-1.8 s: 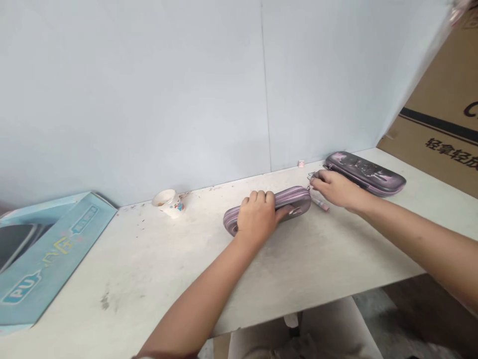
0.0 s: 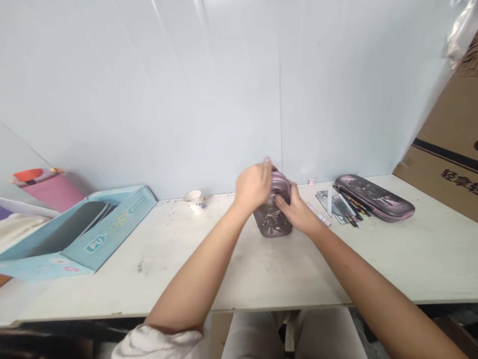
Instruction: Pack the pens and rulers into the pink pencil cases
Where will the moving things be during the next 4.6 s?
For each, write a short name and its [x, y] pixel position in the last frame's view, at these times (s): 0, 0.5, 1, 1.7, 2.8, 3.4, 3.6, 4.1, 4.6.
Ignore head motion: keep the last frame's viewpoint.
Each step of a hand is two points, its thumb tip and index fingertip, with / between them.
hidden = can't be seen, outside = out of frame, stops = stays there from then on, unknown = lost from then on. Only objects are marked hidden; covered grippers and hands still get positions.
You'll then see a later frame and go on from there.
metallic pink pencil case: [272, 203] [296, 198] [249, 221] [174, 231] [175, 217] stops
metallic pink pencil case: [373, 196] [373, 196] [373, 196] [373, 196] hidden [327, 193] [305, 197] [277, 204] [278, 185]
bunch of pens and rulers: [344, 204] [344, 204] [344, 204] [344, 204] [334, 201] [301, 195] [282, 200] [250, 209] [258, 217]
thick pink marker: [321, 215] [321, 215] [321, 215] [321, 215] [309, 201] [290, 195] [271, 200] [239, 212] [230, 219]
left hand: [267, 160]/[273, 176] [273, 172]/[282, 172] [245, 223]/[233, 210] [171, 233]/[168, 224] [352, 217]/[338, 198] [319, 212]/[314, 193] [297, 216]/[293, 197] [267, 224]/[262, 207] [257, 210]/[255, 190]
right hand: [278, 198]/[283, 180] [311, 186]/[312, 175] [249, 227]/[254, 220] [170, 235]/[184, 232] unknown

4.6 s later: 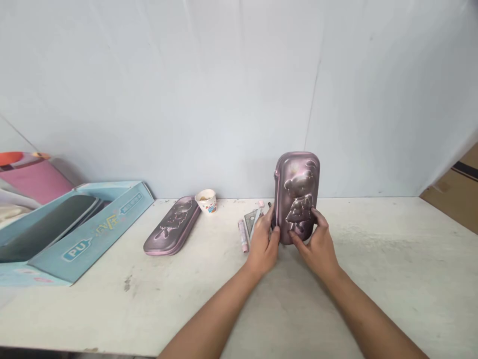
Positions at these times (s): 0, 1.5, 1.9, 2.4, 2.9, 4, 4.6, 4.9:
metallic pink pencil case: [297, 196] [275, 204] [273, 205] [271, 208] [287, 208] [265, 202] [277, 210] [268, 215]
left hand: [277, 228]/[276, 204] [266, 223]/[275, 211] [264, 224]/[277, 212] [259, 223]/[269, 208] [268, 221]/[267, 207] [274, 222]/[270, 215] [278, 225]/[274, 220] [276, 220]/[263, 208]
right hand: [293, 232]/[311, 208] [308, 225]/[311, 224] [304, 226]/[310, 226] [315, 226]/[313, 225] [331, 214]/[329, 214] [318, 220]/[316, 223] [325, 217]/[315, 218] [295, 241]/[296, 229]

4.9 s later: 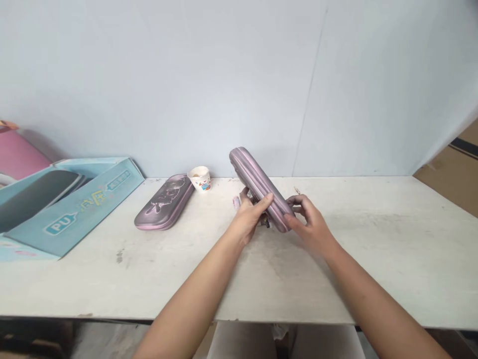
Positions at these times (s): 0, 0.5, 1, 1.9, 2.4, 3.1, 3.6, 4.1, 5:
metallic pink pencil case: [261, 188] [302, 178] [371, 203] [365, 202] [362, 207] stops
thick pink marker: [237, 203] [237, 203] [237, 203] [237, 203] [232, 215] [258, 225] [257, 218] [262, 221] [248, 209]
left hand: [269, 193]/[256, 184] [273, 191]/[269, 181] [335, 204]/[331, 188] [314, 198]/[313, 194] [238, 207]/[234, 217] [264, 208]/[267, 214] [269, 206]/[268, 219] [264, 226]/[272, 215] [253, 209]/[254, 207]
right hand: [288, 213]/[289, 203] [351, 191]/[342, 185] [421, 214]/[409, 210] [358, 211]/[350, 205] [276, 204]/[271, 202] [261, 206]/[256, 197] [268, 204]/[261, 198] [290, 206]/[290, 204] [279, 206]/[278, 204]

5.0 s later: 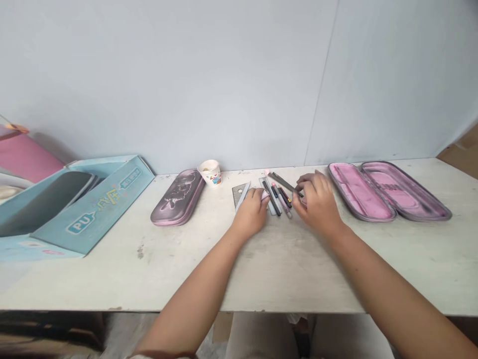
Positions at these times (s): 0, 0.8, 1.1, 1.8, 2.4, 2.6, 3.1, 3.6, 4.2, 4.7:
thick pink marker: [264, 198] [270, 198] [273, 198] [278, 200] [282, 203] [282, 202] [285, 200] [274, 194] [317, 174] [367, 164]
left hand: [268, 198]/[268, 196] [278, 208]/[280, 202] [275, 199]/[279, 192] unknown
right hand: [297, 194]/[295, 192] [285, 198]/[284, 204] [315, 178]/[312, 186] [303, 181]/[299, 180] [294, 187]/[292, 183] [290, 191]/[290, 188] [287, 194]/[288, 193] [296, 188]/[277, 193] [366, 179]/[340, 190] [434, 164]/[400, 176]

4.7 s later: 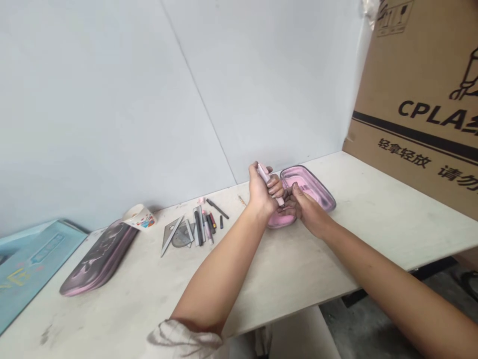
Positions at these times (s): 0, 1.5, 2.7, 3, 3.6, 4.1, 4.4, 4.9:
thick pink marker: [270, 184] [311, 187] [317, 196] stops
black pen: [208, 227] [208, 227] [214, 224] [278, 199] [316, 198] [314, 201] stops
left hand: [260, 163]/[269, 172] [273, 225]/[274, 217] [215, 218]/[219, 222] [277, 198]/[276, 187] [294, 213]/[293, 204] [195, 225]/[202, 220] [193, 230]/[200, 226] [192, 227]/[196, 220]
right hand: [293, 184]/[283, 195] [294, 213]/[299, 208] [223, 235]/[225, 232] [285, 208]/[288, 207] [317, 203]/[327, 200] [292, 210]/[298, 205] [224, 226]/[229, 222] [212, 224]/[217, 219]

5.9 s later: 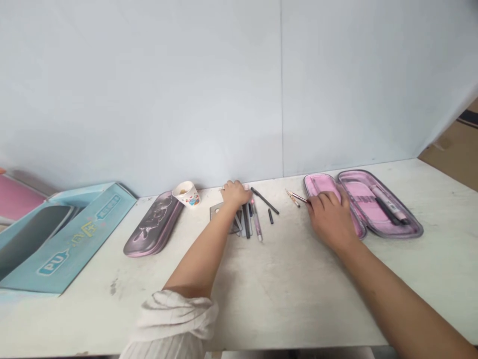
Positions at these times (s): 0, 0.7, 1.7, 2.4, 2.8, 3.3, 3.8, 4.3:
red pencil: [300, 197] [283, 215] [280, 228] [281, 239] [277, 232] [278, 240] [275, 235] [273, 224]
small pink pencil sharpener: [246, 189] [254, 213] [264, 230] [271, 241] [265, 232] [269, 239] [263, 234] [255, 230]
left hand: [249, 190]/[239, 187] [251, 211]/[253, 217] [260, 218]/[276, 224] [277, 247]/[279, 242] [273, 238]/[272, 235] [277, 247]/[277, 241] [273, 241]/[272, 235] [265, 234]/[264, 231]
right hand: [309, 206]/[310, 206] [295, 219]/[292, 217] [292, 231]/[287, 228] [280, 241]/[288, 254] [281, 236]/[284, 240] [277, 235]/[288, 251] [278, 236]/[283, 248] [279, 230]/[277, 232]

